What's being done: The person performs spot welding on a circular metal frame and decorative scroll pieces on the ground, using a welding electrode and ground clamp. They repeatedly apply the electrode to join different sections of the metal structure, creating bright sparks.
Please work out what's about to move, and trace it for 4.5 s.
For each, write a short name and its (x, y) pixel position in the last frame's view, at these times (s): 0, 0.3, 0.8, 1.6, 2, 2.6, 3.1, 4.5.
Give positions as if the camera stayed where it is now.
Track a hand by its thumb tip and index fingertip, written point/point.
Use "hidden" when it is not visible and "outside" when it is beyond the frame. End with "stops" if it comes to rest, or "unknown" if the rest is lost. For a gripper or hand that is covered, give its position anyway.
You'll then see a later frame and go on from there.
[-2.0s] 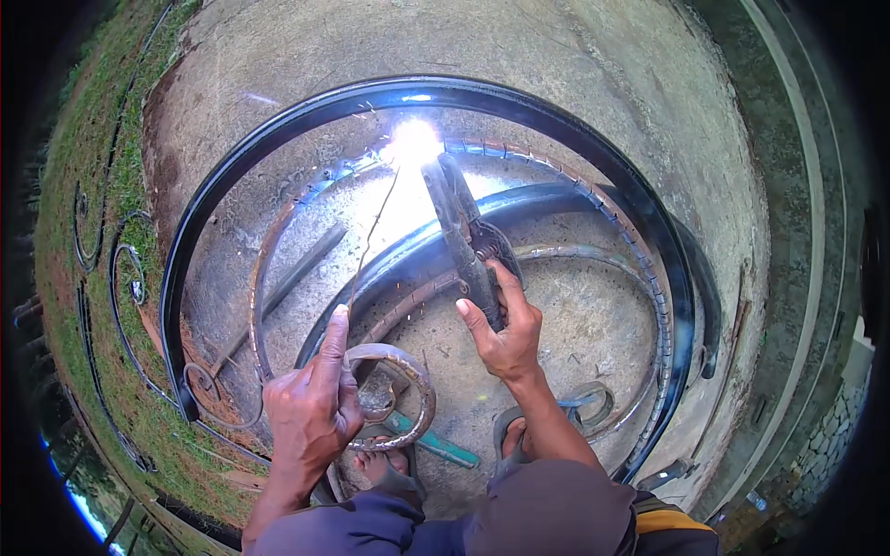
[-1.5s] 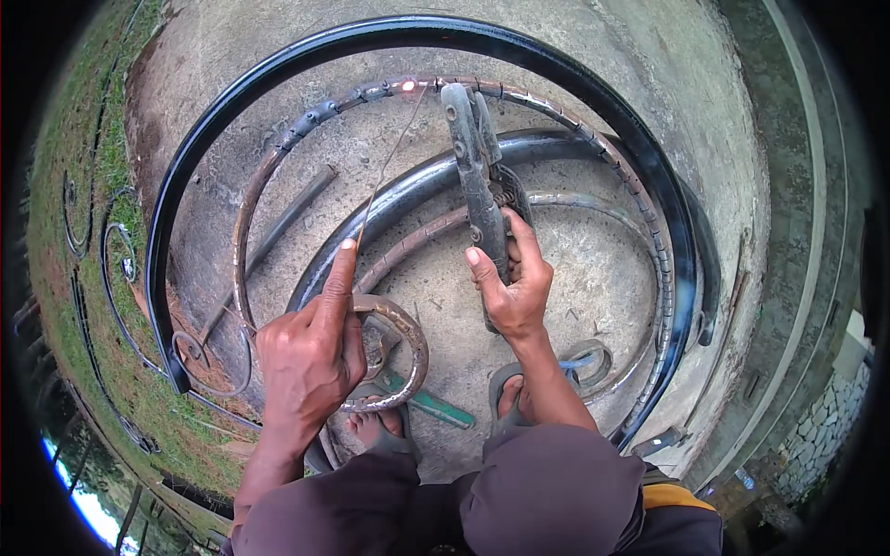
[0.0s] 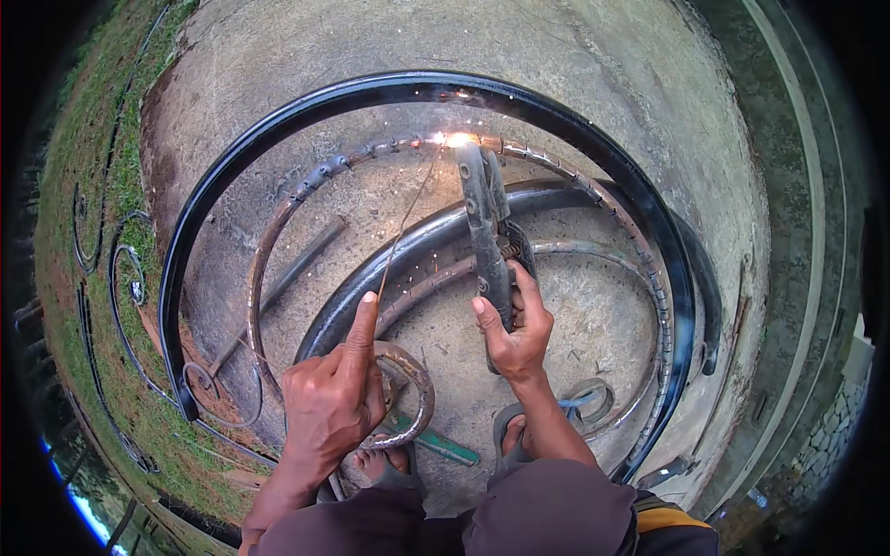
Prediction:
black electrode holder clamp: (487, 236) (504, 243) (502, 240) (491, 237) (492, 232) (515, 244) (507, 239) (549, 263)
thin bent filler wire: (394, 247) (408, 239) (415, 233) (412, 235) (416, 229) (428, 234) (430, 231) (435, 227)
left hand: (363, 358)/(370, 289) (371, 356)/(382, 284) (375, 349)/(388, 279) (374, 355)/(384, 279) (378, 354)/(386, 276) (385, 352)/(399, 278) (389, 347)/(402, 272) (386, 343)/(408, 273)
right hand: (476, 297)/(506, 261) (492, 302)/(520, 266) (492, 298)/(520, 264) (483, 292)/(509, 257) (483, 290)/(509, 256) (501, 301)/(527, 267) (497, 295)/(521, 261) (511, 331)/(569, 280)

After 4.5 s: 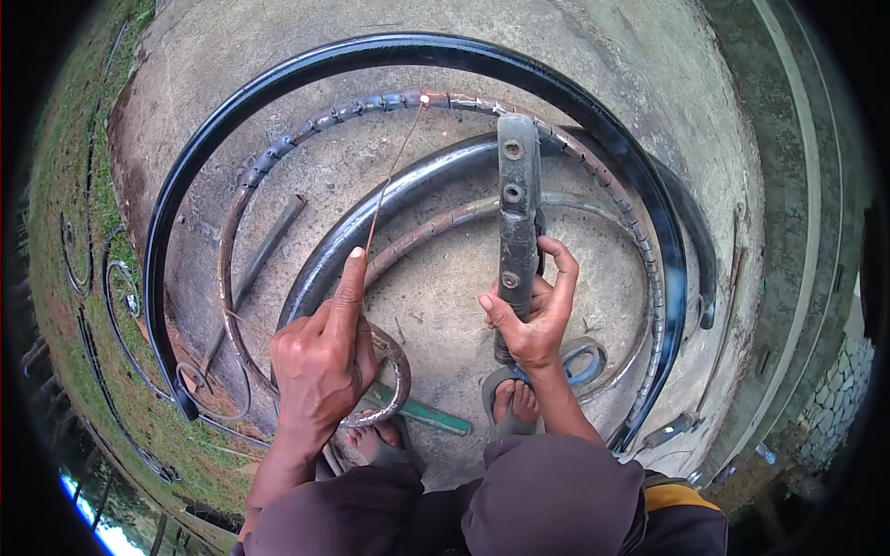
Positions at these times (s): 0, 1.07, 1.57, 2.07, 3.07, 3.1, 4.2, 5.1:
black electrode holder clamp: (517, 222) (566, 298) (587, 360) (683, 444) (573, 368) (570, 364) (514, 392) (528, 388)
thin bent filler wire: (381, 197) (135, 16) (438, 270) (513, 289) (471, 309) stops
left hand: (350, 323)/(358, 249) (112, 29)/(117, 30) (384, 309)/(413, 283) (467, 318)/(494, 294) (483, 386)/(490, 367) (478, 388)/(484, 368) (477, 449)/(480, 432) (629, 440)/(639, 427)
right hand: (482, 299)/(542, 239) (529, 400)/(525, 339) (563, 436)/(553, 382) (651, 460)/(703, 445) (574, 402)/(596, 362) (567, 402)/(589, 360) (530, 406)/(531, 377) (557, 510)/(566, 509)

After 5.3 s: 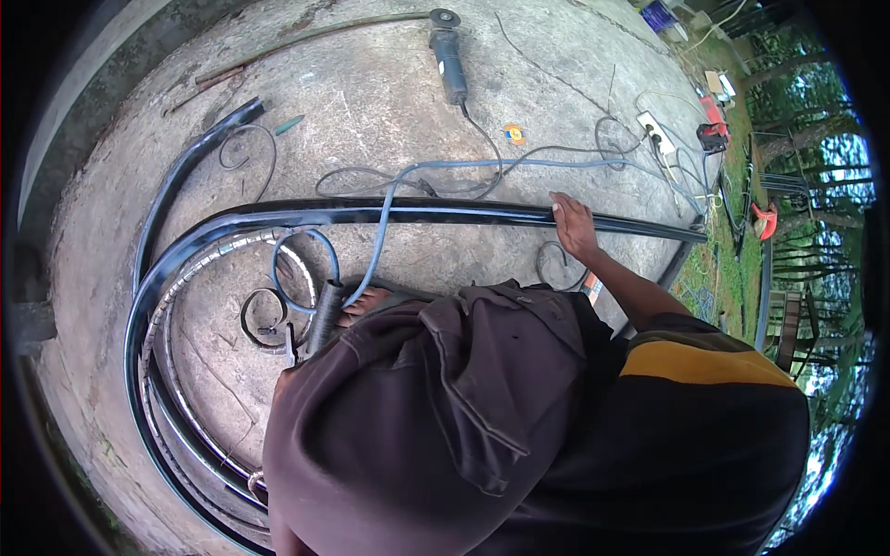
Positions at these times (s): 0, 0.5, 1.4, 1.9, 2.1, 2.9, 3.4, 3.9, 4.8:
black electrode holder clamp: (314, 338) (314, 338) (284, 359) (307, 350) (303, 352) (287, 380) (262, 375) (256, 375) (259, 271)
colorful box of welding electrodes: (592, 285) (571, 295) (555, 302) (475, 451) (378, 485) (325, 508) (311, 518) (304, 507) (268, 519)
left hand: (323, 375)/(325, 352) (381, 518)/(364, 516) (549, 301)/(569, 321) (422, 421)/(412, 428) (400, 468)/(382, 472) (372, 467)/(343, 472) (319, 444)/(312, 444) (311, 446)/(308, 447) (241, 349)/(227, 344)
right hand: (553, 212)/(552, 196) (333, 273)/(304, 282) (312, 323)/(275, 367) (325, 329)/(278, 356) (318, 350)/(281, 352) (299, 393)/(291, 393) (273, 392)/(265, 392) (265, 391)/(257, 389) (269, 308)/(245, 288)

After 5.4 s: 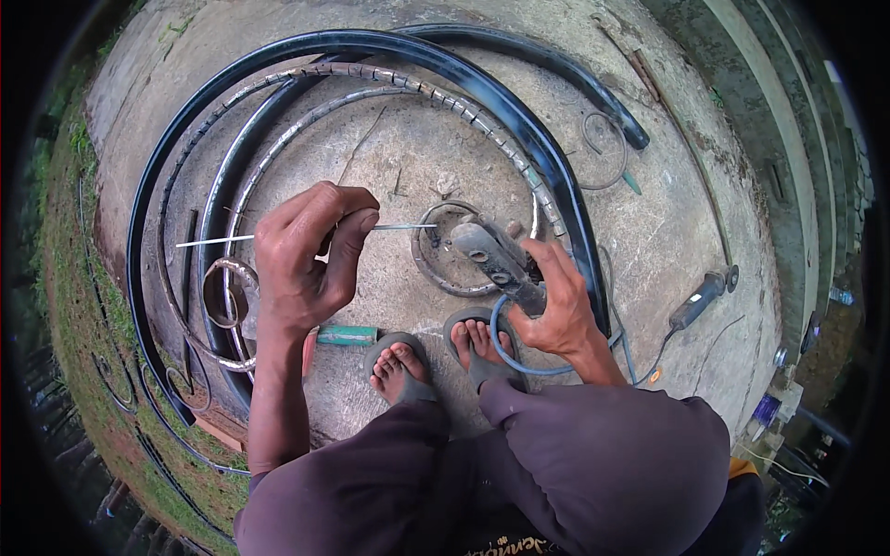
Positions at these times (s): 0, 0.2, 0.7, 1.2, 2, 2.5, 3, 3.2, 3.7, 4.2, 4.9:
black electrode holder clamp: (501, 267) (484, 283) (487, 270) (433, 239) (528, 220) (552, 231) (516, 220) (492, 212) (485, 207) (420, 196) (387, 187)
thin bent filler wire: (350, 156) (350, 156) (350, 156) (350, 156) (328, 195) (337, 201) (263, 176) (266, 161) (234, 189) stops
long pale welding electrode: (306, 234) (302, 249) (293, 217) (286, 166) (393, 89) (426, 84) (379, 102) (357, 106) (354, 104) (291, 121) (269, 125)
left hand: (372, 214)/(370, 206) (378, 235)/(375, 229) (391, 236)/(376, 219) (471, 261)/(453, 248) (334, 219)/(326, 203) (343, 223)/(337, 220) (272, 186)/(282, 176) (264, 177)/(267, 168) (237, 200)/(251, 196) stops
right hand: (518, 300)/(525, 242) (504, 311)/(504, 255) (500, 307)/(504, 246) (481, 298)/(498, 230) (511, 277)/(550, 204) (532, 280)/(577, 209) (511, 275)/(546, 197) (498, 266)/(526, 186) (494, 257)/(520, 176) (449, 234)/(450, 147) (421, 224)/(418, 138)

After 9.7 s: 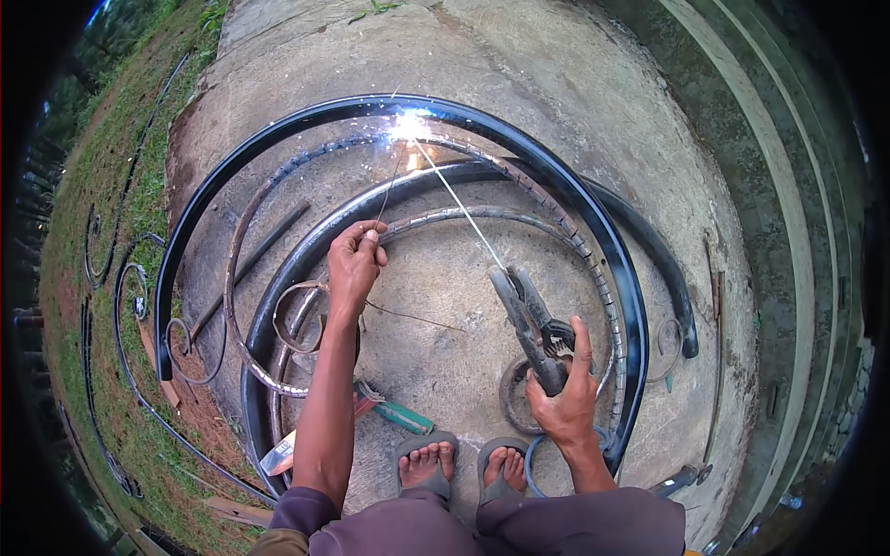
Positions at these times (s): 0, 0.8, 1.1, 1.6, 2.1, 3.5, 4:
black electrode holder clamp: (528, 329) (528, 329) (534, 331) (530, 329) (528, 328) (537, 334) (567, 353)
long pale welding electrode: (459, 203) (456, 204) (462, 200) (458, 201) (457, 203) (467, 195) (511, 213)
right hand: (535, 377)/(580, 315) (531, 375)/(576, 316) (533, 373)/(583, 315) (530, 373)/(578, 314) (531, 373)/(576, 314) (534, 375)/(586, 319) (554, 401)/(609, 348)

